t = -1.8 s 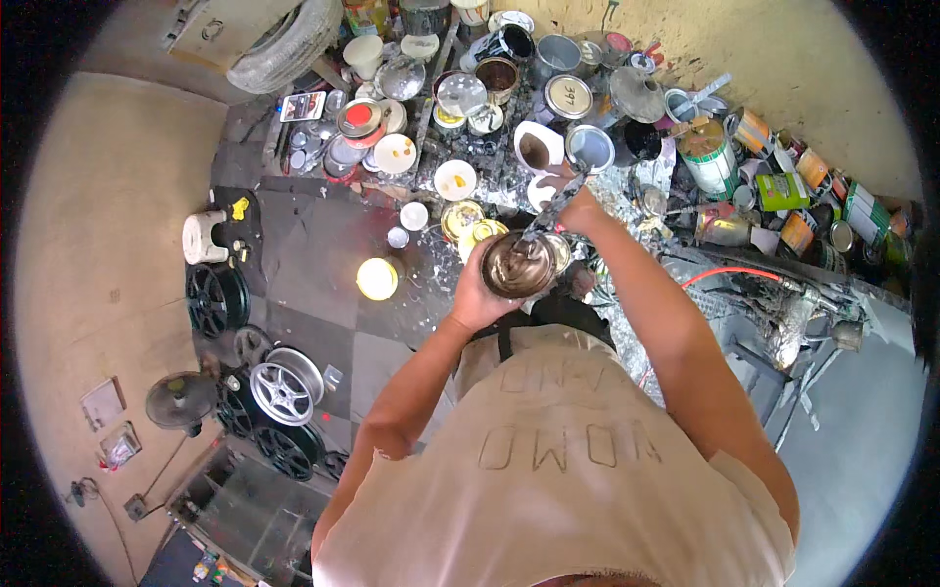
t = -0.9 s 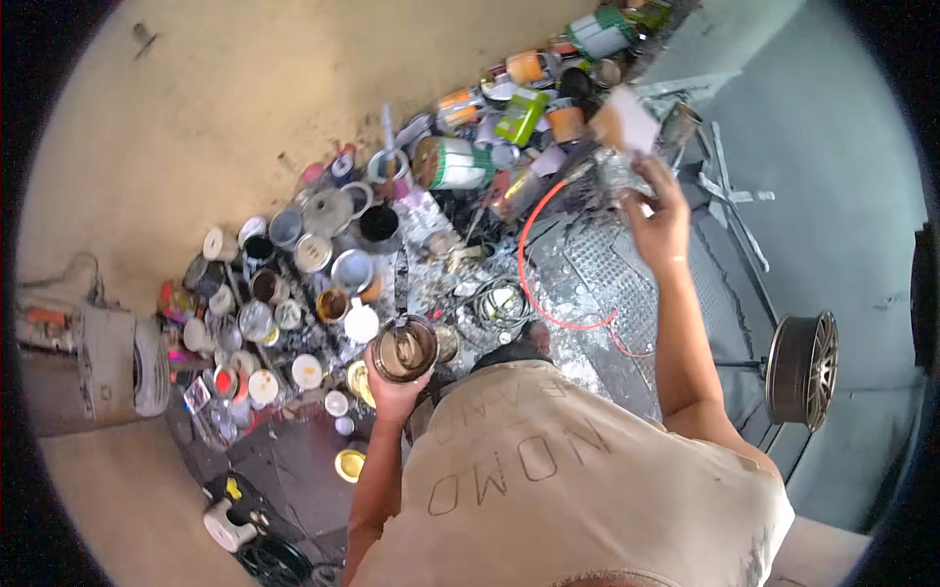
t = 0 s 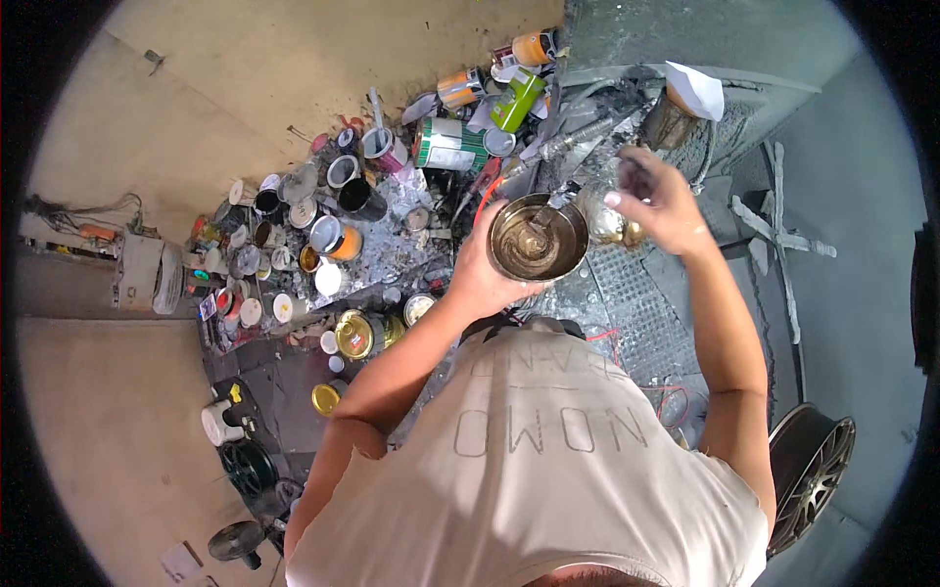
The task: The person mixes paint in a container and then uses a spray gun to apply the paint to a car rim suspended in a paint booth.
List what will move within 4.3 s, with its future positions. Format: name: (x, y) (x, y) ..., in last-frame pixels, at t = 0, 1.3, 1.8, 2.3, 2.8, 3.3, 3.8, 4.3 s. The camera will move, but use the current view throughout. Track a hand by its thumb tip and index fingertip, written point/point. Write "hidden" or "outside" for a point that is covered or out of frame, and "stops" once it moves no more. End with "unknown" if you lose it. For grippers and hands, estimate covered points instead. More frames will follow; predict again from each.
metal can of bronze paint: (538, 238) (695, 50) (692, 57) (690, 47) (658, 68) (454, 234) (365, 250) (362, 253)
paint-stained stirring stick: (560, 200) (763, 82) (760, 73) (760, 71) (764, 56) (508, 193) hidden hidden
left hand: (548, 282)/(511, 205) (674, 89)/(634, 15) (664, 91)/(634, 19) (657, 77)/(638, 5) (654, 107)/(606, 48) (488, 263)/(432, 224) (387, 250)/(355, 251) (398, 272)/(368, 279)
right hand: (607, 201)/(610, 166) (773, 73)/(766, 77) (765, 64)/(759, 72) (771, 61)/(763, 66) (812, 68)/(798, 62) (552, 239)/(550, 220) (616, 241)/(623, 235) (614, 117)/(631, 136)

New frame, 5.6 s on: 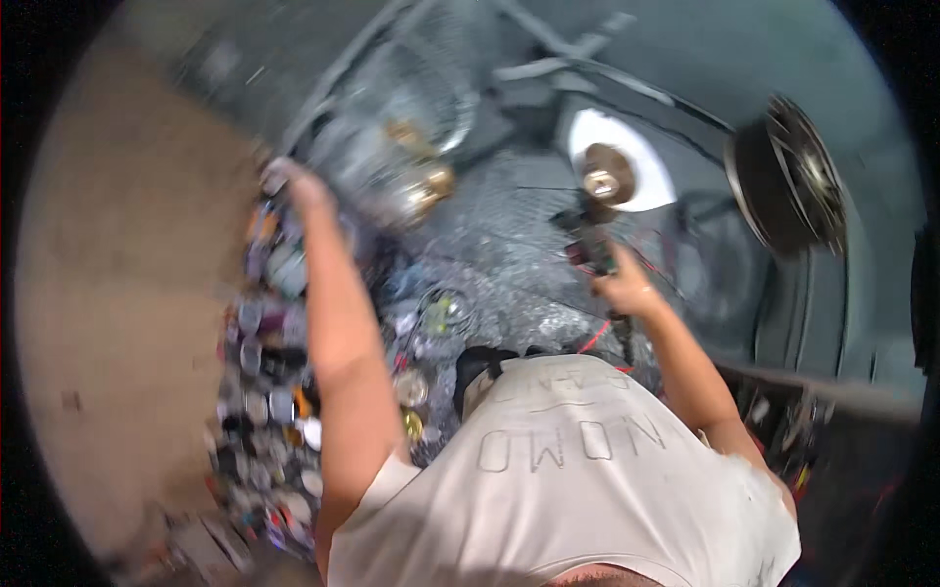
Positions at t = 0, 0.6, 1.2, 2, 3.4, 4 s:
white paper cone strainer: (617, 163) (730, 255) (560, 300) (309, 402) hidden hidden
spray gun with metal cup: (596, 239) (694, 302) (564, 326) (401, 361) (814, 219) (832, 220)
red air hose: (595, 338) (712, 324) (657, 285) (538, 294) (748, 235) hidden
left hand: (275, 169)/(282, 168) (670, 269)/(675, 242) (515, 274)/(505, 270) (322, 400)/(340, 404) (726, 185)/(727, 181) (786, 171)/(796, 215)
right hand: (600, 283)/(583, 245) (676, 325)/(676, 294) (574, 342)/(559, 313) (440, 380)/(420, 355) (791, 247)/(786, 230) (814, 232)/(809, 230)

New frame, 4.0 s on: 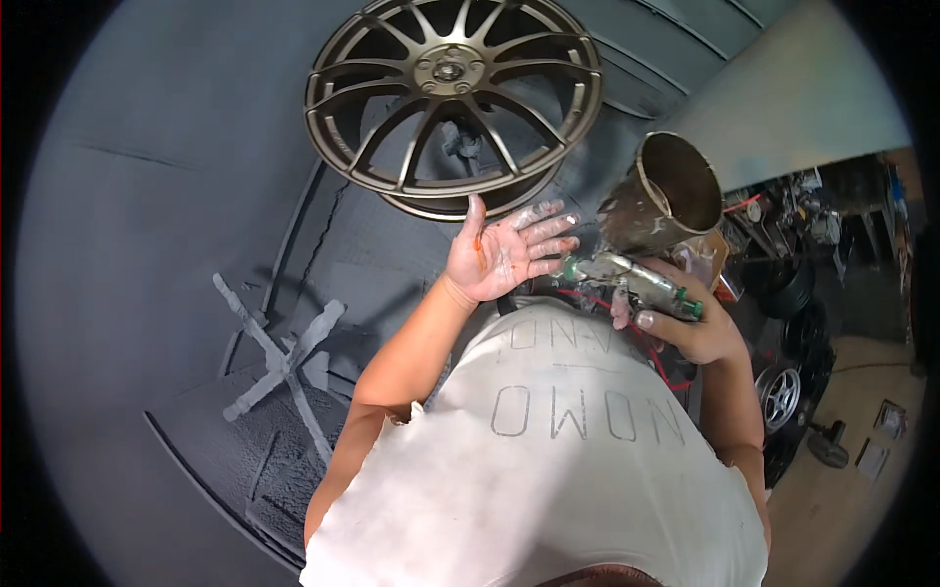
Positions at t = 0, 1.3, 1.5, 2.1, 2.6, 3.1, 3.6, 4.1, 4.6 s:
spray gun with metal cup: (643, 249) (738, 353) (749, 357) (762, 367) (787, 353) (799, 327) (792, 339) (774, 357) (737, 336)
left hand: (473, 190)/(560, 204) (573, 270)/(563, 256) (659, 273)/(657, 257) (744, 155)/(741, 135) (732, 123)/(732, 117) (742, 121)/(738, 111) (742, 111)/(729, 106) (771, 157)/(795, 169) (656, 298)/(660, 296)
right hand: (643, 322)/(621, 266) (716, 372)/(726, 349) (726, 373)/(739, 353) (746, 369)/(752, 364) (774, 356)/(777, 353) (788, 332)/(788, 328) (779, 347)/(781, 341) (757, 372)/(761, 356) (722, 367)/(724, 336)

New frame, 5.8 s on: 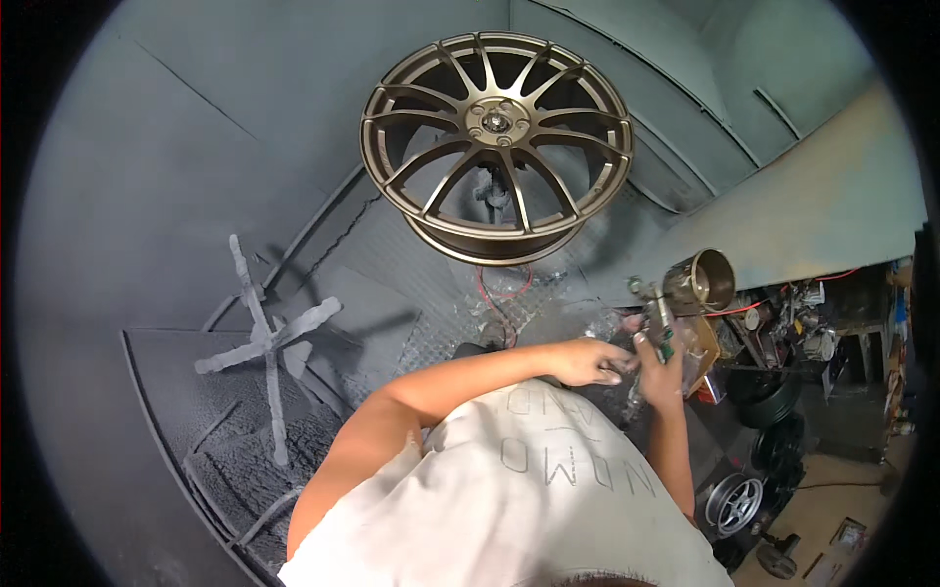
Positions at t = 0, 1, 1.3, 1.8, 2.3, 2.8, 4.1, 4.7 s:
spray gun with metal cup: (671, 305) (720, 282) (703, 218) (710, 245) (725, 268) (776, 261) (722, 161) (727, 179)
bronze multi-spoke car rim: (496, 141) (496, 141) (499, 141) (500, 141) (500, 142) (500, 144) (512, 130) (519, 136)
red air hose: hidden (624, 383) (600, 301) (609, 325) (611, 343) (628, 344) (716, 211) (719, 234)
left hand: (616, 382)/(628, 367) (547, 363)/(564, 358) (448, 277)/(455, 273) (455, 269)/(462, 263) (451, 261)/(461, 261) (428, 250)/(450, 256) (454, 258)/(471, 257) (474, 258)/(497, 262)
right hand: (639, 337)/(647, 312) (695, 335)/(700, 297) (675, 258)/(685, 236) (673, 286)/(684, 253) (687, 310)/(701, 277) (742, 292)/(752, 270) (722, 195)/(705, 171) (721, 217)/(708, 185)

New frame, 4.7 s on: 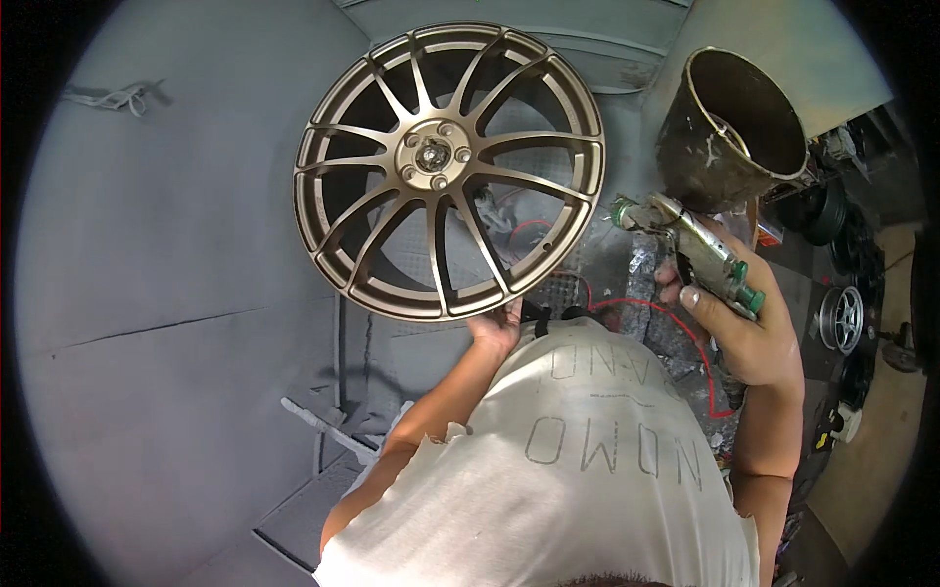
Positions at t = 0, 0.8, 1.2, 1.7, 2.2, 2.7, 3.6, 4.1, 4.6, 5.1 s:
spray gun with metal cup: (705, 214) (704, 191) (763, 168) (735, 73) (693, 66) (680, 87) (699, 72) (747, 61) (687, 4) (695, 41)
red air hose: (684, 327) (679, 354) (687, 341) (716, 237) (734, 183) (732, 197) (744, 216) (744, 227) (734, 145) (751, 127)
left hand: (469, 290)/(495, 279) (468, 292)/(493, 284) (457, 295)/(478, 287) (408, 295)/(428, 285) (440, 304)/(462, 292) (454, 300)/(481, 289) (476, 303)/(496, 290) (466, 304)/(489, 295) (421, 305)/(439, 292) (452, 311)/(467, 299)
right hand: (689, 298)/(675, 228) (692, 271)/(689, 206) (738, 236)/(737, 182) (738, 128)/(721, 103) (718, 126)/(683, 87) (704, 152)/(672, 110) (723, 138)/(692, 96) (752, 117)/(733, 75) (715, 50)/(695, 33) (730, 88)/(692, 56)

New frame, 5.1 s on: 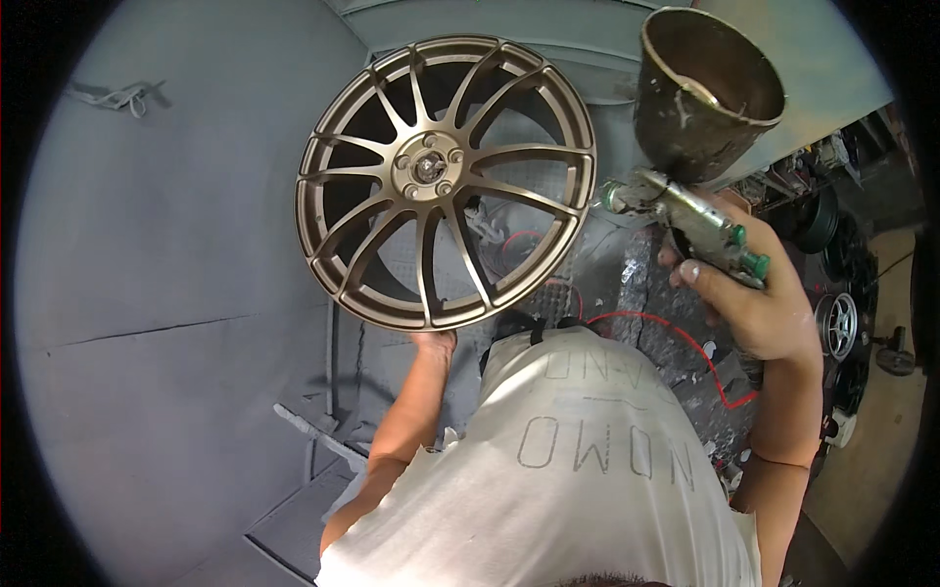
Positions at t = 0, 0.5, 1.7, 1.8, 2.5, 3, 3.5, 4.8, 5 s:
spray gun with metal cup: (692, 188) (685, 227) (780, 211) (777, 217) (715, 282) (713, 318) (781, 314) (753, 373) (737, 382)
red air hose: (683, 332) (681, 349) (695, 366) (695, 369) (691, 392) (680, 419) (679, 423) (673, 434) (663, 447)
left hand: (409, 301)/(427, 290) (434, 306)/(458, 297) (396, 297)/(420, 287) (394, 297)/(416, 287) (436, 309)/(459, 301) (460, 316)/(476, 306) (457, 315)/(472, 305) (428, 310)/(450, 298) (454, 313)/(472, 304)
right hand: (692, 274)/(677, 204) (679, 311)/(665, 244) (755, 275)/(752, 225) (755, 288)/(751, 236) (698, 356)/(693, 296) (689, 388)/(693, 324) (739, 371)/(755, 315) (714, 425)/(732, 371) (699, 436)/(714, 381)

